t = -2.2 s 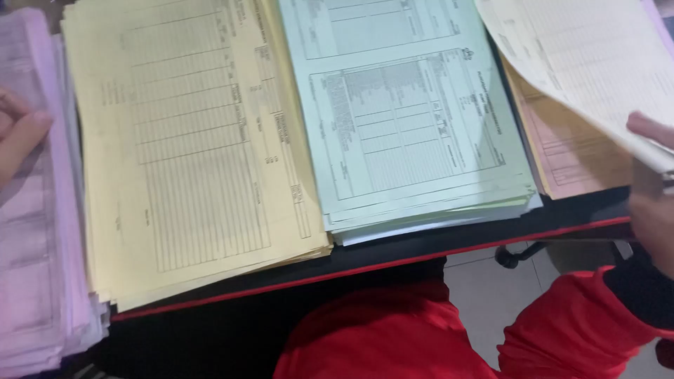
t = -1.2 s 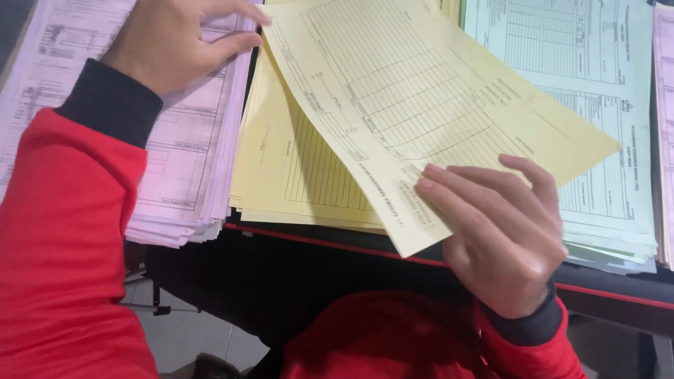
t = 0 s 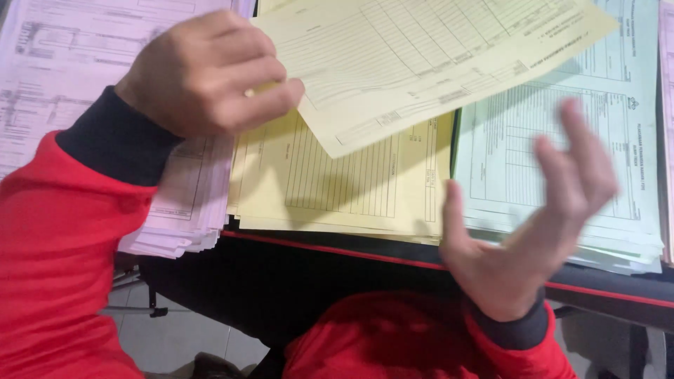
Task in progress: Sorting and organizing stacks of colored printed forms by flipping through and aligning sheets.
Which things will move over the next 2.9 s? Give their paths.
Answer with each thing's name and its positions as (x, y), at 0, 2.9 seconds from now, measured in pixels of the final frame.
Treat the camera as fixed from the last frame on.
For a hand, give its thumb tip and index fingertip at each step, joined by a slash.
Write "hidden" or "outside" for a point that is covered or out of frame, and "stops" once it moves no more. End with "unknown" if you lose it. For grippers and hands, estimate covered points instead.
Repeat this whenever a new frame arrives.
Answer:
yellow form with one long table: (421, 47) (346, 49)
left hand: (293, 70)/(280, 94) (369, 79)/(395, 10)
right hand: (431, 168)/(500, 131) (370, 215)/(384, 198)

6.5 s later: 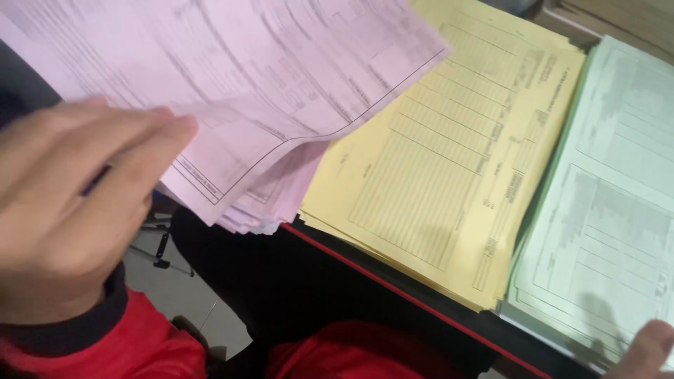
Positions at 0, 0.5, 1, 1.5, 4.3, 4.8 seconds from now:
pink form with boxed sections: (242, 74) (238, 81) (246, 94) (244, 85) (265, 115) (265, 115)
left hand: (136, 107)/(187, 116) (181, 188)/(206, 174) (234, 214)/(225, 173) (222, 201)/(232, 164) (417, 113)/(394, 80) (408, 111)/(395, 85)

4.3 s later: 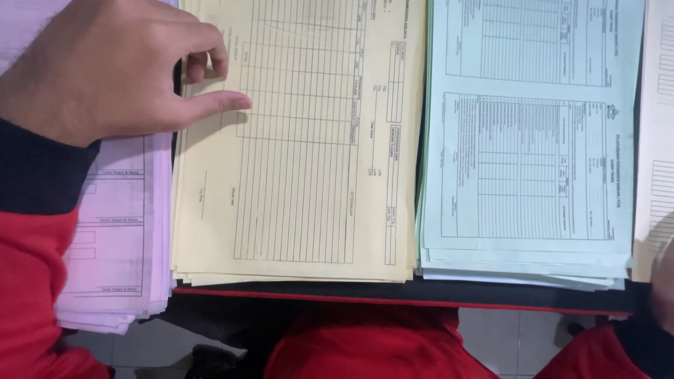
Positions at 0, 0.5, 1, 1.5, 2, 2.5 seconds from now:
left hand: (245, 110)/(201, 82) (233, 113)/(203, 89) (235, 117)/(209, 86) (236, 116)/(216, 84) (234, 113)/(220, 83) (238, 117)/(222, 79)

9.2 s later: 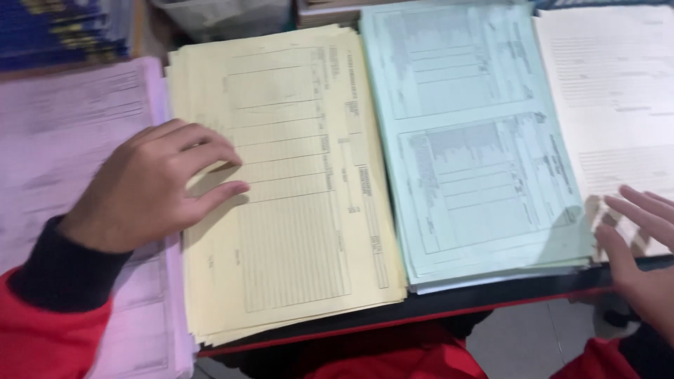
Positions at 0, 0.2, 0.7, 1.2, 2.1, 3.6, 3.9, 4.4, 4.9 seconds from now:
yellow form with two lined sections: (621, 126) (621, 126) (654, 141) (657, 150) (663, 133) (390, 91) (309, 153) (295, 202) (288, 184)
left hand: (244, 195)/(236, 168) (247, 181)/(241, 162) (204, 188)/(204, 161) (206, 180)/(196, 192) (291, 201)/(287, 187) (307, 193)/(313, 198) (327, 251)/(351, 253) (311, 271)/(329, 175) (304, 253)/(316, 153)
right hand: (606, 225)/(610, 199) (599, 247)/(607, 211) (644, 257)/(629, 239) (642, 254)/(644, 247) outside (510, 217)/(563, 209) (387, 237)/(378, 233) (400, 227)/(389, 245) (396, 221)/(370, 222)

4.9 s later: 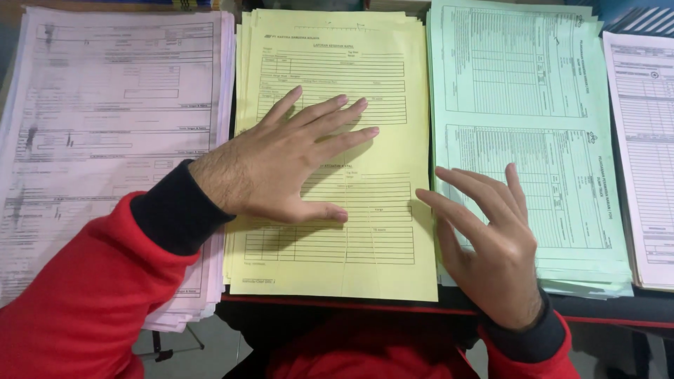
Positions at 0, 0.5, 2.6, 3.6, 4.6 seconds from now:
yellow form with two lined sections: (335, 160) (330, 145) stops
pink form with dense table: (648, 158) (648, 158) (648, 158) outside outside
left hand: (346, 223)/(376, 130) (348, 198)/(371, 131) (352, 211)/(344, 81) (351, 203)/(353, 80) (354, 171)/(358, 67)
right hand: (444, 207)/(420, 202) (376, 293)/(381, 243) unknown

